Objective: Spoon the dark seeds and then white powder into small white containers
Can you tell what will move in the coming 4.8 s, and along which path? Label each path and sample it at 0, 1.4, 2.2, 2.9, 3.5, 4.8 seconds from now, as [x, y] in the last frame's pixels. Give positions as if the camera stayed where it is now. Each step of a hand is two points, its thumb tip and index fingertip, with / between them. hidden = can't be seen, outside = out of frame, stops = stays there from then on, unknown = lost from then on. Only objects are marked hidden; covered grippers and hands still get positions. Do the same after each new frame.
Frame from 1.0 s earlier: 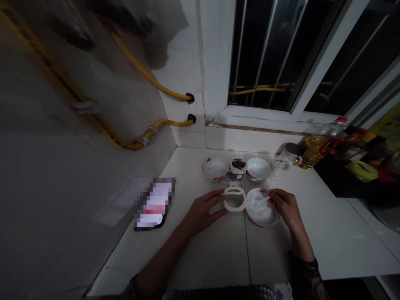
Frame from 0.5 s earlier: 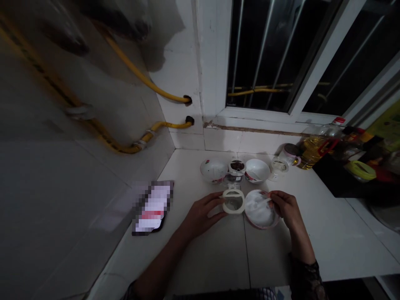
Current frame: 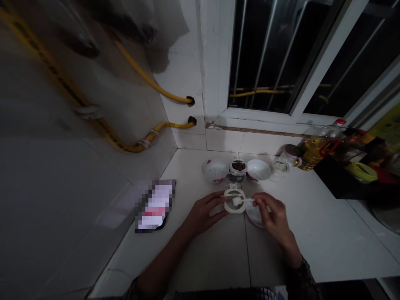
small white plastic spoon: [246, 200] [269, 203] [267, 203] [250, 199] [260, 203] [258, 192]
right hand: [258, 199]/[251, 203] [276, 195]/[274, 199] [273, 196]/[271, 198] [264, 199]/[256, 199] [262, 197]/[263, 207] [273, 189]/[267, 191]

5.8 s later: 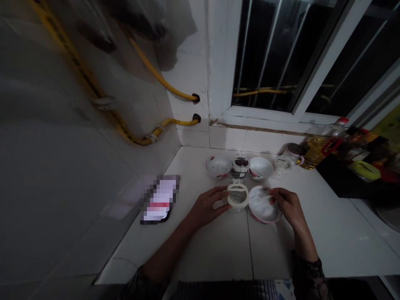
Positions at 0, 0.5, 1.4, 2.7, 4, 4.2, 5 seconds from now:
small white plastic spoon: [266, 197] [267, 197] [263, 197] [268, 195] [266, 197] [267, 197] [245, 198]
right hand: [270, 189]/[268, 196] [272, 189]/[271, 195] [268, 190]/[265, 194] [274, 193]/[271, 196] [270, 191]/[268, 195] [272, 190]/[271, 194] [257, 203]/[247, 204]

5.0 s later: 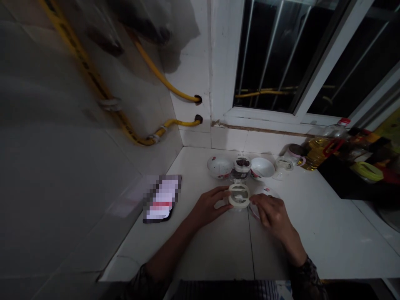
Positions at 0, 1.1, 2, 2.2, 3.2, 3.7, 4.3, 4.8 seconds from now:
small white plastic spoon: [247, 198] [269, 199] [252, 195] [271, 192] [265, 197] [271, 197] [257, 190] [279, 196]
right hand: [259, 203]/[249, 204] [273, 191]/[272, 196] [265, 197]/[257, 197] [282, 188]/[277, 191] [270, 192]/[266, 198] [276, 190]/[274, 194] [272, 190]/[265, 193] [288, 191]/[282, 192]

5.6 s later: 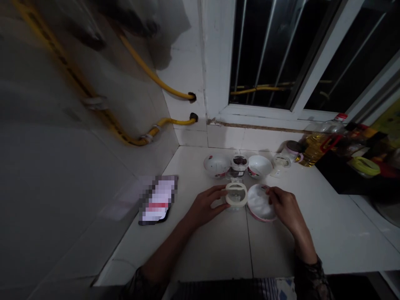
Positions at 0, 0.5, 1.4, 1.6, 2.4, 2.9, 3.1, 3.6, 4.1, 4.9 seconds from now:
small white plastic spoon: [264, 196] [264, 196] [244, 196] [272, 195] [268, 200] [267, 199] [263, 200] [272, 197] [249, 193] [264, 196]
right hand: [271, 192]/[266, 197] [269, 190]/[267, 194] [256, 200]/[248, 202] [280, 191]/[274, 193] [274, 192]/[272, 196] [272, 193]/[270, 199] [268, 194]/[266, 202] [278, 188]/[275, 192] [264, 195]/[256, 195] [270, 190]/[267, 199]

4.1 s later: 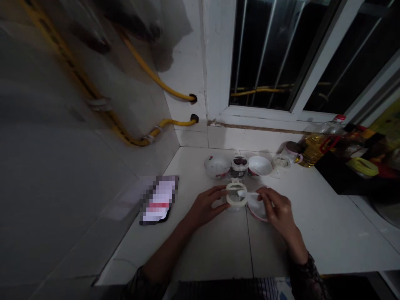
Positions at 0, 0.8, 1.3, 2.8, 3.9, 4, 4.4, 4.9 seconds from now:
small white plastic spoon: [249, 193] [263, 197] [262, 197] [246, 195] [272, 194] stops
right hand: [264, 195]/[256, 195] [269, 191]/[267, 199] [265, 191]/[264, 201] [257, 196]/[250, 199] [278, 187]/[275, 192] stops

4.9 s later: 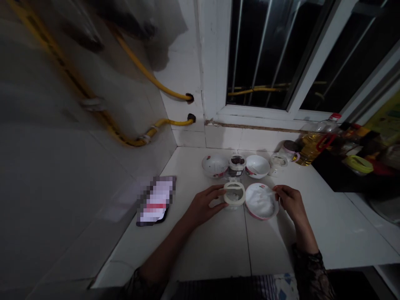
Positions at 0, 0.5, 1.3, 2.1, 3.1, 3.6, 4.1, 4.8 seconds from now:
small white plastic spoon: [269, 194] [270, 191] [267, 193] [266, 191] [265, 195] [265, 194] [267, 195] [246, 194]
right hand: [273, 186]/[272, 191] [277, 185]/[274, 189] [272, 187]/[270, 190] [274, 187]/[269, 190] [269, 188]/[265, 192] [270, 187]/[268, 193] [272, 188]/[271, 192] [259, 196]/[250, 197]

